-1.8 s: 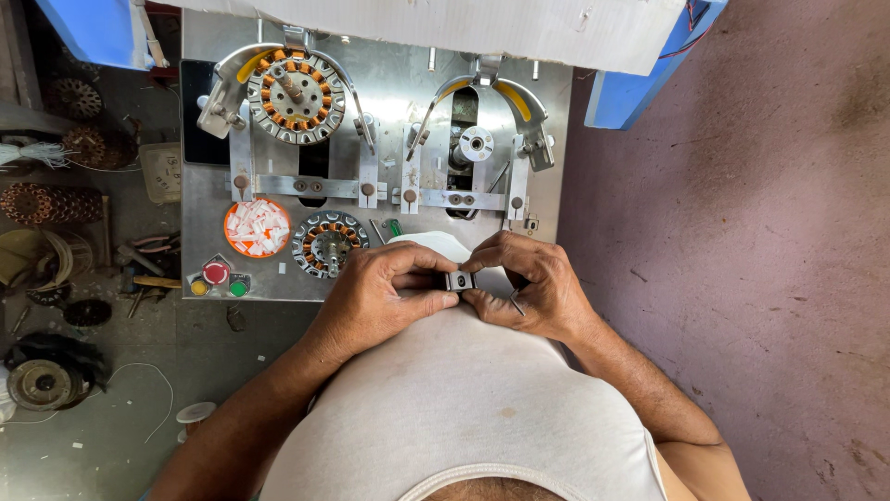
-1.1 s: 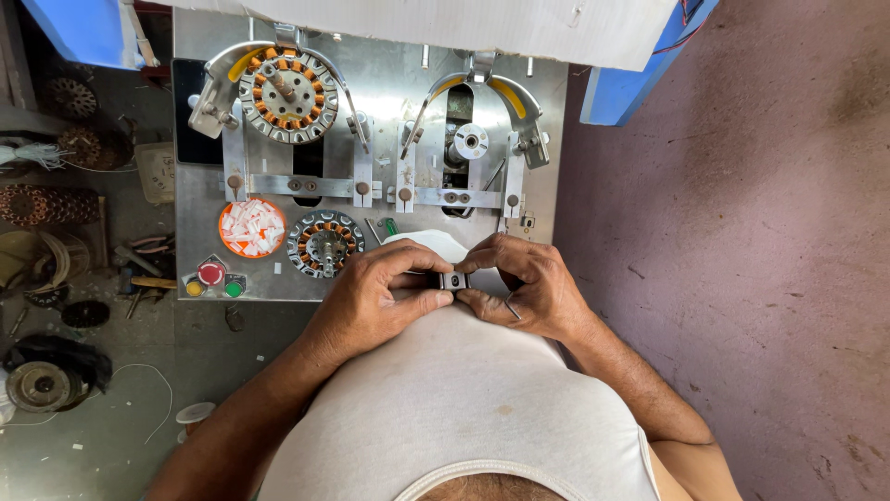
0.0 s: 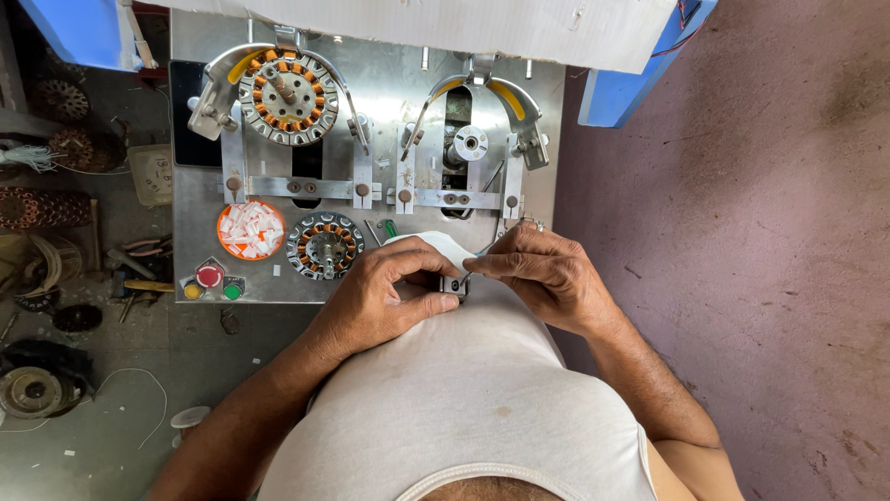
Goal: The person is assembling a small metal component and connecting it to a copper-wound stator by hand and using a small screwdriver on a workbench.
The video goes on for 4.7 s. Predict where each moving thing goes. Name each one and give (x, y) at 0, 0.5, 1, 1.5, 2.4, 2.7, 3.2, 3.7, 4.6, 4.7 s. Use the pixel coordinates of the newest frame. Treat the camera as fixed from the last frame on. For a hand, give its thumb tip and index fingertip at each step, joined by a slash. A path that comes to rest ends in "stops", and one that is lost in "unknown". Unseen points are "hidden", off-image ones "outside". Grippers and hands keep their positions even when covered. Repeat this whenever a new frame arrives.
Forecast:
small slotted metal block: (453, 285) (453, 286) (453, 288) (450, 292) (457, 288) (456, 287) (466, 296) (464, 304) stops
thin steel hex key: (476, 264) (490, 259) (506, 252) (502, 275) hidden hidden (536, 271) (531, 278) hidden hidden
left hand: (456, 306)/(454, 277) (456, 307)/(451, 278) (454, 309)/(448, 276) (452, 311)/(449, 276) (456, 317)/(456, 234) (457, 312)/(459, 273) (457, 318)/(458, 279) (457, 323)/(461, 290) stops
right hand: (489, 279)/(472, 267) (484, 274)/(463, 270) (478, 268)/(454, 273) (483, 279)/(455, 279) (480, 298)/(480, 283) (484, 290)/(477, 279) (484, 284)/(479, 274) (482, 291)/(476, 286) (474, 295)/(469, 293) (474, 295)/(469, 293)

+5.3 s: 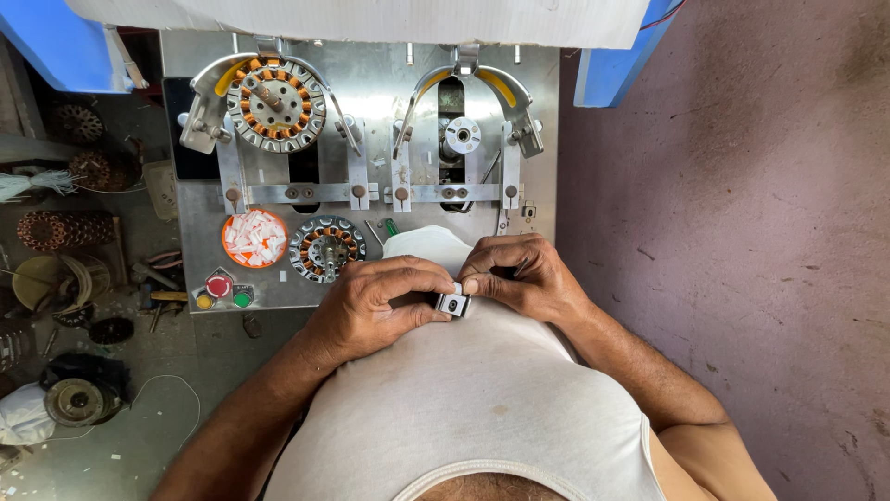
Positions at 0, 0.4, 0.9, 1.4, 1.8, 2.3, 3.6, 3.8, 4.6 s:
small slotted metal block: (452, 302) (451, 293) (443, 266) (444, 231) (449, 230) (467, 226) (477, 234) (476, 244) (458, 226)
thin steel hex key: hidden (504, 257) (499, 280) (509, 243) hidden hidden hidden hidden hidden
left hand: (447, 320)/(451, 289) (442, 311)/(444, 278) (437, 287)/(443, 252) (447, 254)/(449, 217) (453, 252)/(458, 212) (472, 246)/(481, 200) (484, 260)/(488, 215) (482, 269)/(488, 224) (474, 245)/(473, 206)
right hand: (466, 287)/(461, 284) (468, 272)/(464, 257) (506, 275)/(494, 261) (513, 255)/(502, 231) (519, 244)/(494, 231) (524, 242)/(500, 233) (524, 235)/(488, 226) (515, 236)/(487, 235) (501, 229)/(484, 214)

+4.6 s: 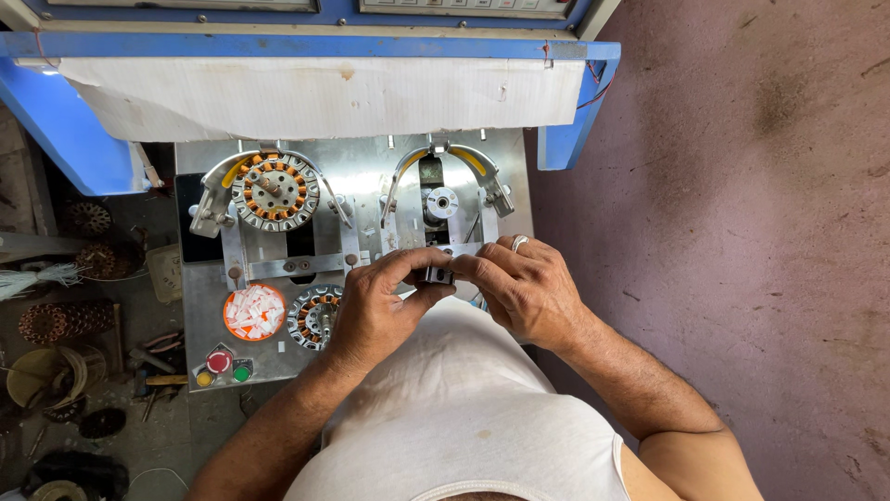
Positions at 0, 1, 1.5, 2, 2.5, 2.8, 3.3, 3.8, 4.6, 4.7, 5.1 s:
small slotted metal block: (435, 276) (393, 307) (313, 346) (339, 318) (376, 318) (373, 335) (384, 307) (383, 289) (336, 224) (337, 218) (335, 210)
thin steel hex key: hidden (452, 271) hidden hidden hidden (367, 287) hidden hidden hidden hidden hidden
copper-wound stator with blue rim and shaft: (317, 317) (317, 317) (317, 317) (317, 317) (317, 317) (317, 317) (317, 317) (297, 326) (276, 287) (278, 283) (289, 281)
left hand: (451, 291)/(446, 258) (401, 322)/(395, 298) (323, 352)/(312, 335) (349, 335)/(329, 299) (387, 339)/(361, 282) (379, 355)/(348, 301) (326, 344)/(295, 316) (308, 327)/(294, 321) (229, 275)/(244, 256) (231, 271)/(247, 251) (238, 265)/(260, 247)
right hand: (474, 275)/(456, 263) (462, 278)/(467, 274) (420, 294)/(424, 288) (407, 301)/(404, 286) (397, 342)/(380, 302) (393, 345)/(384, 316) (397, 317)/(375, 282) (396, 306)/(381, 267) (357, 245)/(340, 197) (359, 239)/(343, 192) (352, 232)/(339, 181)

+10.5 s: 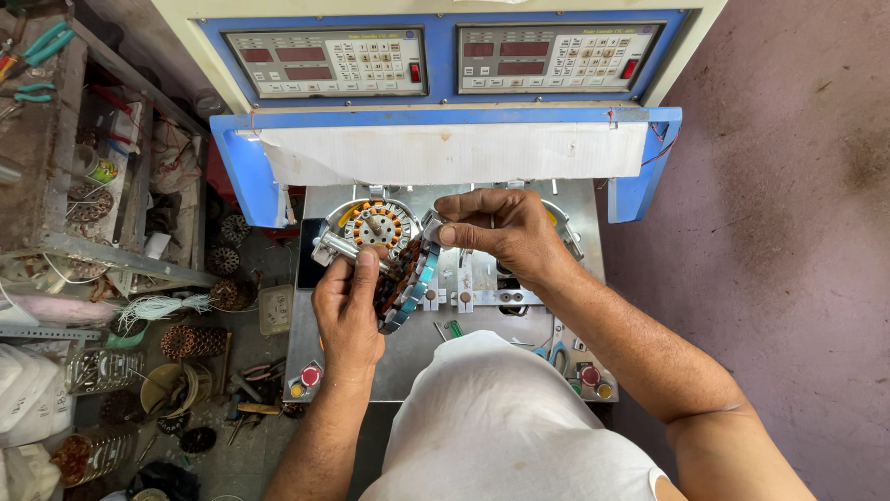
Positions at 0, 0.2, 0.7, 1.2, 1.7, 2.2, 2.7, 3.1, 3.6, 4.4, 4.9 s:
small slotted metal block: (432, 227) (433, 227) (432, 228) (433, 229) (457, 238) (542, 261) (552, 272) (588, 266) (633, 287) (479, 339) (474, 348)
copper-wound stator with blue rim and shaft: (405, 281) (405, 282) (405, 282) (405, 283) (412, 296) (398, 340) (397, 340) (393, 342) (391, 337) (384, 353) (384, 353)
left hand: (364, 257)/(383, 255) (365, 258)/(384, 256) (365, 258)/(384, 256) (365, 259)/(383, 257) (380, 273)/(392, 269) (402, 330)/(395, 325) (408, 341)/(402, 329) (409, 342)/(403, 330) (410, 345)/(405, 329) (492, 338)/(489, 328) (486, 351)/(484, 339)
right hand: (444, 237)/(442, 208) (443, 239)/(442, 208) (444, 240)/(442, 211) (445, 241)/(443, 213) (471, 250)/(467, 216) (564, 262)/(544, 233) (574, 273)/(552, 245) (608, 277)/(594, 242) (628, 301)/(640, 275) (493, 356)/(478, 324) (579, 333)/(589, 321)

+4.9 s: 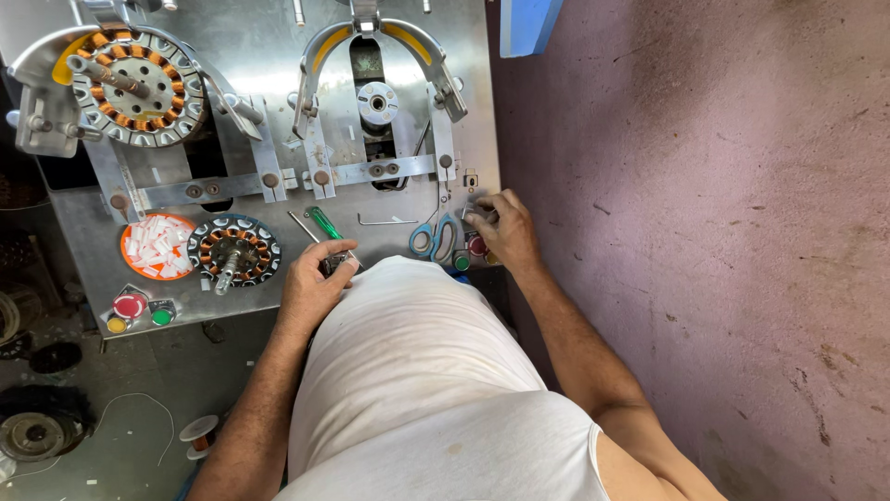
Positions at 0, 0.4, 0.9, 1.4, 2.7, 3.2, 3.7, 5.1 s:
small slotted metal block: (341, 260) (335, 263) (331, 262) (313, 261) (232, 276) (205, 268) (230, 277) (314, 286)
left hand: (356, 262)/(353, 246) (352, 259)/(350, 247) (347, 259)/(344, 246) (335, 255)/(332, 242) (252, 272)/(246, 248) (229, 280)/(208, 232) (254, 294)/(222, 258) (321, 308)/(305, 279)
right hand: (465, 221)/(476, 205) (464, 222)/(473, 206) (473, 203)/(469, 181) (471, 219)/(470, 196) unknown

